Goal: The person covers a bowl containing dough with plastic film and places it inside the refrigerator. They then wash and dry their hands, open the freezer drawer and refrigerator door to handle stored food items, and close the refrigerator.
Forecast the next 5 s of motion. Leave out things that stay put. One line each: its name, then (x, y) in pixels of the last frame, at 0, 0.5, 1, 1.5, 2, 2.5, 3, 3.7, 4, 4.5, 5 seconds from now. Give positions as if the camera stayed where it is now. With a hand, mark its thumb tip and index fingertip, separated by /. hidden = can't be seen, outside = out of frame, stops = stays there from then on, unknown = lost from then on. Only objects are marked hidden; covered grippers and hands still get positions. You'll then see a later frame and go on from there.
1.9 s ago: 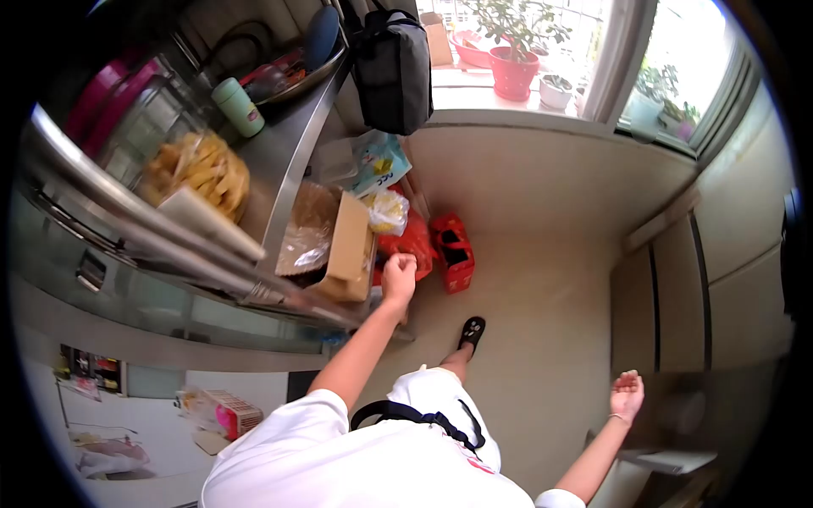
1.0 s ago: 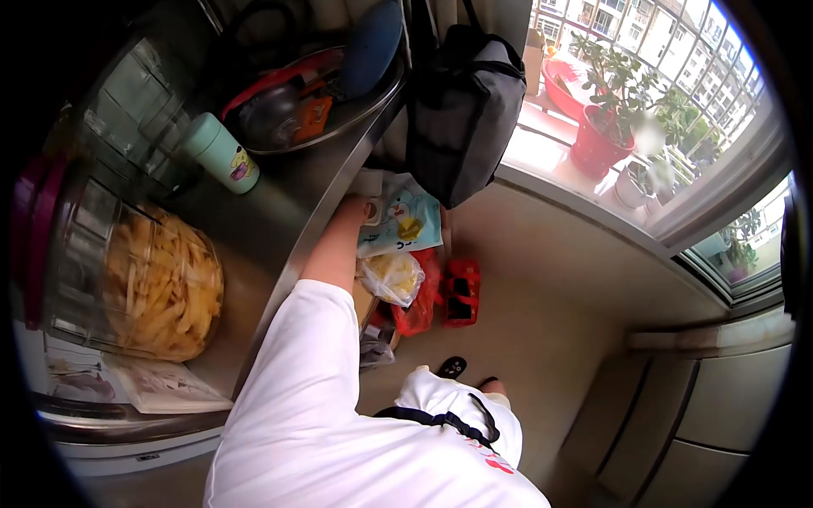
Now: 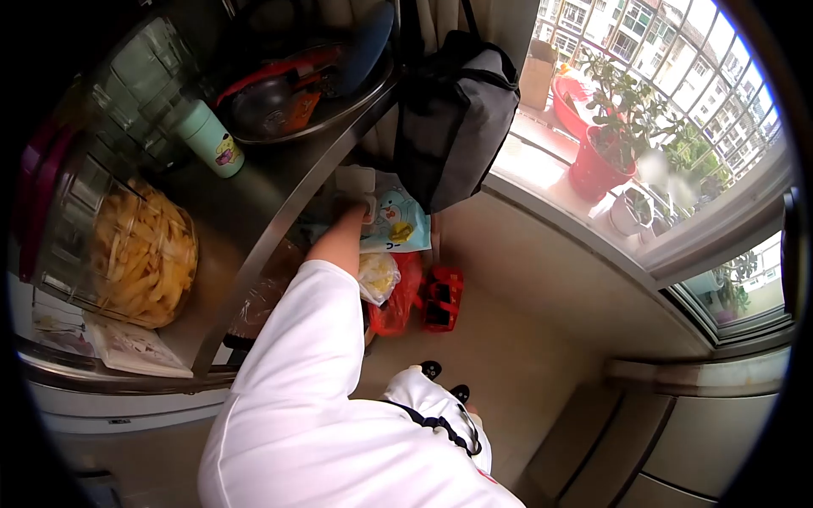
clear plastic film cover: hidden hidden hidden hidden (340, 203) (355, 406) (222, 466) (150, 401) (128, 374) (106, 332) (108, 261)
left hand: (358, 209)/(353, 207) (353, 203)/(342, 202) (348, 205)/(341, 205) (350, 203)/(342, 204) (330, 199)/(329, 199) (337, 408)/(344, 405) (210, 470)/(212, 468) (153, 406)/(156, 406) (132, 379)/(134, 382) (108, 337)/(109, 337) (108, 264)/(109, 265)
right hand: (507, 463)/(500, 464) (505, 460)/(498, 461) (513, 458)/(507, 457) (513, 450)/(506, 451) (536, 402)/(530, 403) (374, 417)/(362, 393) (225, 453)/(227, 451) (151, 403)/(152, 400) (127, 376)/(130, 375) (104, 332)/(107, 334) (107, 259)/(109, 262)

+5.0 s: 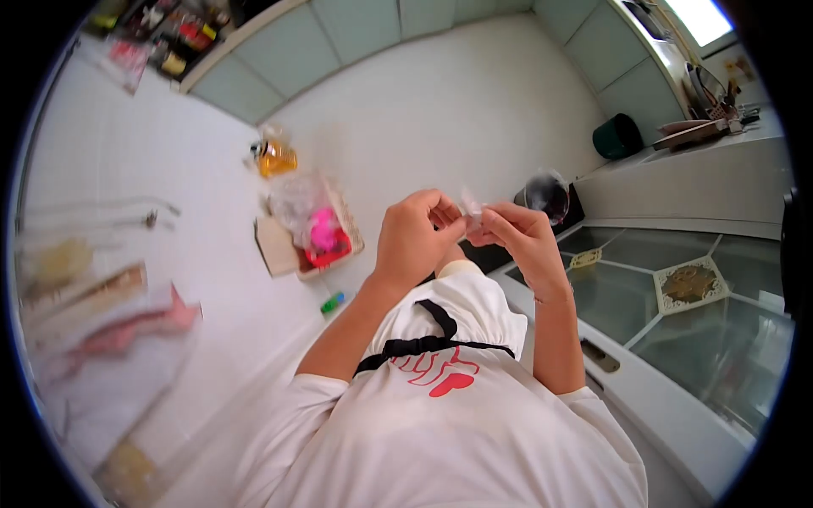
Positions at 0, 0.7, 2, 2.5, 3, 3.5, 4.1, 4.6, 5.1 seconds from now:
clear plastic film cover: (470, 212) outside outside outside outside outside outside outside outside
left hand: (463, 218)/(455, 217) outside outside outside outside outside outside outside outside
right hand: (487, 217)/(475, 217) outside outside outside outside outside outside outside outside

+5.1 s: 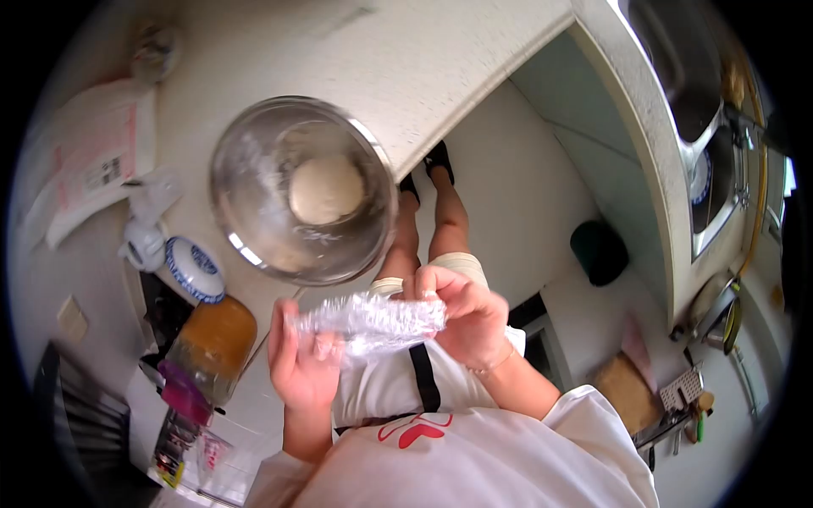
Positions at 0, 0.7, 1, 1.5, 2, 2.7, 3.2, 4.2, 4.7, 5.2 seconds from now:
clear plastic film cover: (372, 323) (345, 281) (299, 239) (291, 224) (288, 208) (320, 179) (300, 191) (245, 421) (354, 493) (397, 492)
steel bowl with dough: (305, 189) (305, 189) (305, 189) (305, 189) (305, 192) (335, 172) (323, 178) (252, 392) (353, 483) (396, 485)
left hand: (286, 325)/(292, 299) (284, 306)/(278, 305) (233, 267)/(234, 268) (221, 230)/(221, 238) (204, 202)/(226, 234) (235, 149)/(246, 161) (301, 270)/(299, 265) (306, 472)/(287, 438) (411, 475)/(404, 463) (446, 478)/(437, 469)
right hand: (453, 302)/(438, 309) (425, 214)/(427, 213) (362, 156)/(381, 160) (318, 141)/(330, 103) (317, 91)/(335, 116) (305, 76)/(323, 81) (354, 164)/(385, 161) (271, 399)/(285, 406) (344, 490)/(349, 487) (374, 494)/(376, 492)

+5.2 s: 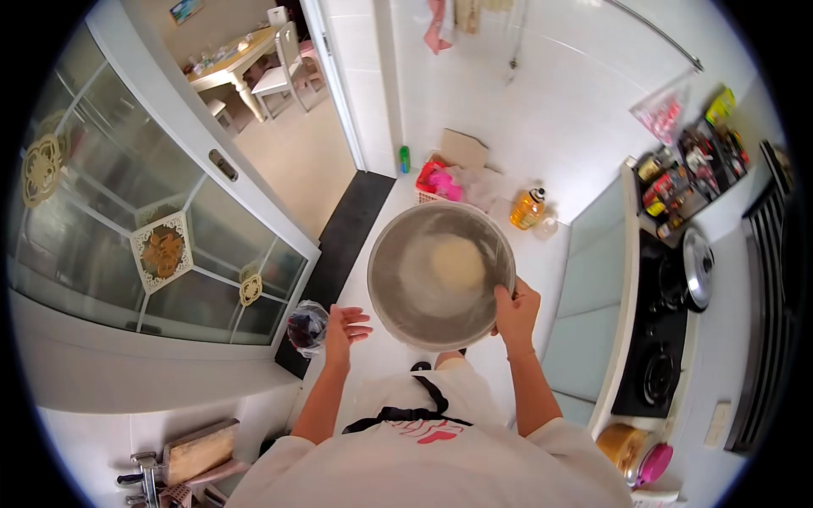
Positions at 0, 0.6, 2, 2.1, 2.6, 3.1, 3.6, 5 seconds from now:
clear plastic film cover: (441, 274) (384, 112) (177, 107) (165, 118) (145, 125) (122, 149) (104, 183) (98, 186)
steel bowl with dough: (441, 276) (385, 116) (180, 110) (168, 120) (148, 126) (124, 150) (105, 183) (98, 187)
right refrigerator door: hidden hidden (105, 132) (105, 132) (105, 132) (105, 132) (105, 132) (140, 86)
left hand: (333, 305)/(360, 313) (338, 130)/(334, 126) (184, 120)/(180, 130) (172, 127)/(174, 136) (144, 137)/(147, 140) (123, 157)/(124, 156) (104, 186)/(104, 185) (94, 197)/(93, 197)
right hand: (503, 288)/(496, 287) (419, 105)/(414, 97) (187, 92)/(182, 95) (173, 101)/(169, 104) (153, 109)/(151, 109) (128, 131)/(129, 136) (121, 150)/(119, 162) (154, 125)/(158, 128)

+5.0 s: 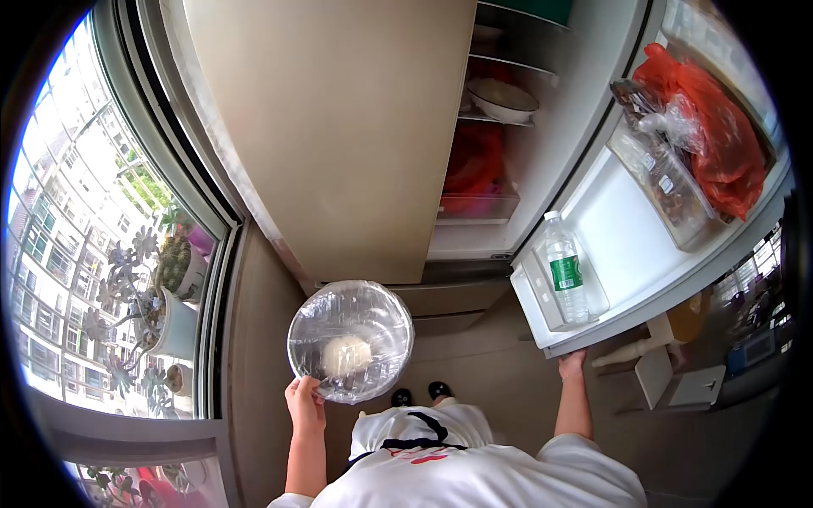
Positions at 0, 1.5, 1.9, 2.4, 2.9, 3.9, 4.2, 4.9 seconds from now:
clear plastic film cover: (351, 339) (282, 414) (268, 466) (336, 452) (438, 251) (471, 8) (477, 14) (480, 16)
steel bowl with dough: (351, 342) (288, 415) (278, 465) (334, 453) (414, 261) (470, 30) (479, 35) (479, 34)
right refrigerator door: (661, 203) (639, 173) stops
left refrigerator door: (343, 133) (330, 124) (209, 190) (166, 177) (166, 177) (166, 177) (166, 177) (174, 200)
left hand: (314, 379)/(312, 385) (290, 479)/(274, 452) outside outside (287, 409)/(293, 405) (198, 454)/(202, 450) (202, 444)/(202, 439) (248, 340)/(208, 342)
right hand: (588, 339)/(575, 334) (409, 265)/(438, 234) (361, 350)/(365, 330) (385, 395)/(378, 414) (523, 256)/(482, 253) (488, 2)/(478, 25) (479, 22)/(501, 38) (543, 389)/(543, 390)

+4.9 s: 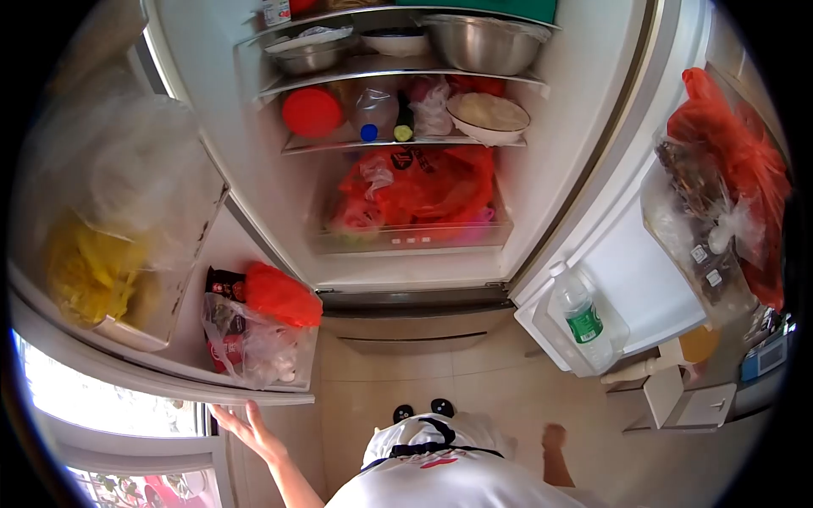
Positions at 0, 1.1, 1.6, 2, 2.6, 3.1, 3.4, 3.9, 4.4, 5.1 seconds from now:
right refrigerator door: (673, 235) (658, 254) (528, 173) (528, 173) hidden hidden hidden hidden hidden hidden
left refrigerator door: (159, 267) (308, 153) (308, 153) (308, 153) hidden hidden hidden hidden hidden hidden
left hand: (244, 403)/(209, 399) (474, 441)/(480, 420) (458, 484)/(463, 475) outside outside unknown
right hand: (545, 422)/(544, 423) (598, 364)/(590, 358) (542, 473)/(538, 466) outside unknown

